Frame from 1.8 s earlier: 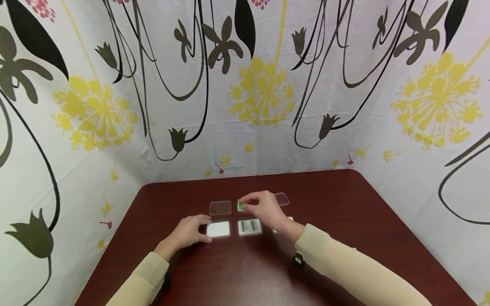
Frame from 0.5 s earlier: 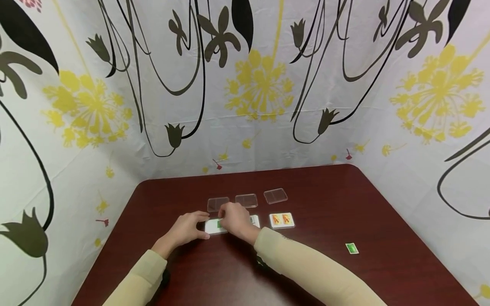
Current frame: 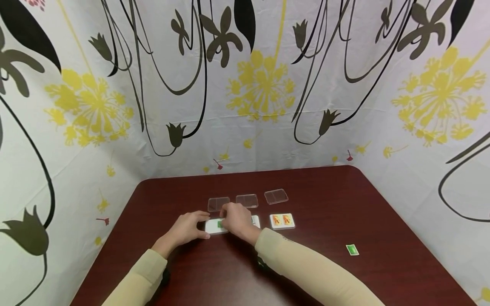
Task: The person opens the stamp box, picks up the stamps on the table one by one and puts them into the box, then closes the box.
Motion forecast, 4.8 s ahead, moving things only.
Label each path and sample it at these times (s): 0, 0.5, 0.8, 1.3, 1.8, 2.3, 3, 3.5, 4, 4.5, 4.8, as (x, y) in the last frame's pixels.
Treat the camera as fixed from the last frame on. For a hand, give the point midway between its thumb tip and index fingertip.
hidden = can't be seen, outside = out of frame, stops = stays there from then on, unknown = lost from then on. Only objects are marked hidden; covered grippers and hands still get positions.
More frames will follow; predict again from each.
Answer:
right hand: (227, 221) (227, 210) (238, 209) (263, 212) (297, 207) (333, 210) (353, 235) (357, 251) (357, 252) stops

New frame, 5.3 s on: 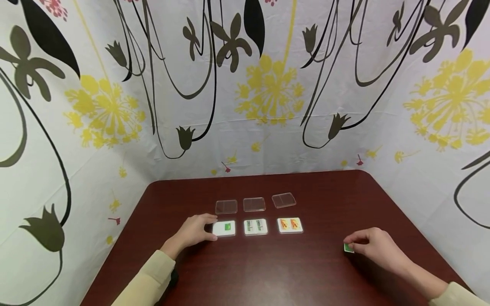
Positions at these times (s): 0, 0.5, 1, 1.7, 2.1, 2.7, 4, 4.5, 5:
green postage stamp: (348, 248) (325, 233) (292, 221) (248, 214) (230, 216) (220, 225) stops
left hand: (222, 228) (222, 228) (222, 228) (222, 228) (222, 228) (223, 228) (222, 228) (222, 228) (219, 204)
right hand: (350, 245) (329, 231) (294, 220) (251, 212) (233, 213) (224, 220) (223, 220) (225, 209) (232, 196)

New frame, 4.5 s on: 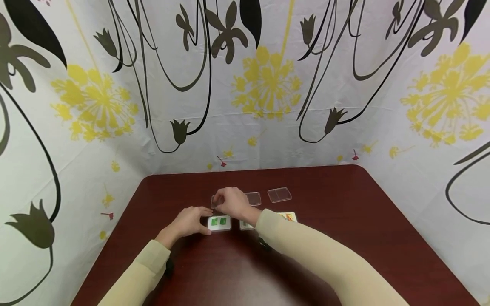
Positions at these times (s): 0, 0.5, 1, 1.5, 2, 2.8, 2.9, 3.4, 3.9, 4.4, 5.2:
clear plastic lid: (216, 201) (216, 201) (216, 201) (222, 201) (220, 199) (220, 209) (220, 211) (219, 220) stops
left hand: (217, 224) (215, 199) (218, 200) (219, 201) (218, 200) (217, 211) (217, 214) (217, 223) stops
right hand: (221, 204) (227, 192) (231, 197) (232, 201) (231, 200) (232, 211) (232, 214) (232, 223) (231, 223) (230, 224) (232, 227)

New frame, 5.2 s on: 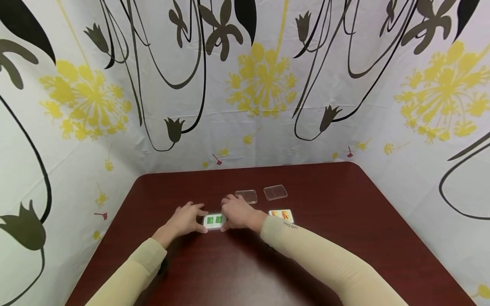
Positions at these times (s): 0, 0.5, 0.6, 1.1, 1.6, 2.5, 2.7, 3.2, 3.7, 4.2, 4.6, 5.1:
left hand: (212, 222) (213, 223) (212, 223) (213, 222) (214, 214) (239, 192) (242, 194) stops
right hand: (228, 226) (228, 226) (227, 225) (226, 224) (229, 215) (254, 194) (256, 195) stops

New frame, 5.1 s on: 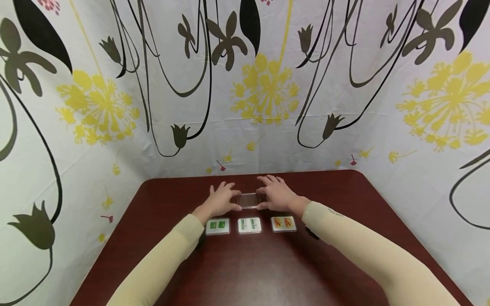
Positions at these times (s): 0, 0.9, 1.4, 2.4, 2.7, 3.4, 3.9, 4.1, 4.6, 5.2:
clear plastic lid: (249, 200) (249, 219) (248, 223) (250, 224) stops
left hand: (246, 201) (246, 221) (246, 226) (248, 226) (248, 226) (247, 226) (256, 209) (260, 202) (272, 198) (276, 199)
right hand: (261, 202) (261, 221) (261, 225) (262, 227) (262, 227) (262, 224) (266, 212) (272, 206) (284, 198) (290, 197)

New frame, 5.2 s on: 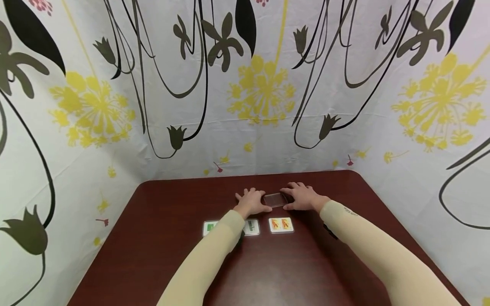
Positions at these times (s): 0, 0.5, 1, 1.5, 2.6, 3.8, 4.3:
clear plastic lid: (276, 200) (273, 201) (274, 201) (274, 200) (280, 211) (281, 223) (281, 223)
left hand: (273, 200) (273, 202) (273, 202) (274, 201) (277, 213) (280, 226) (279, 226)
right hand: (287, 198) (285, 199) (285, 200) (286, 200) (291, 213) (292, 224) (292, 225)

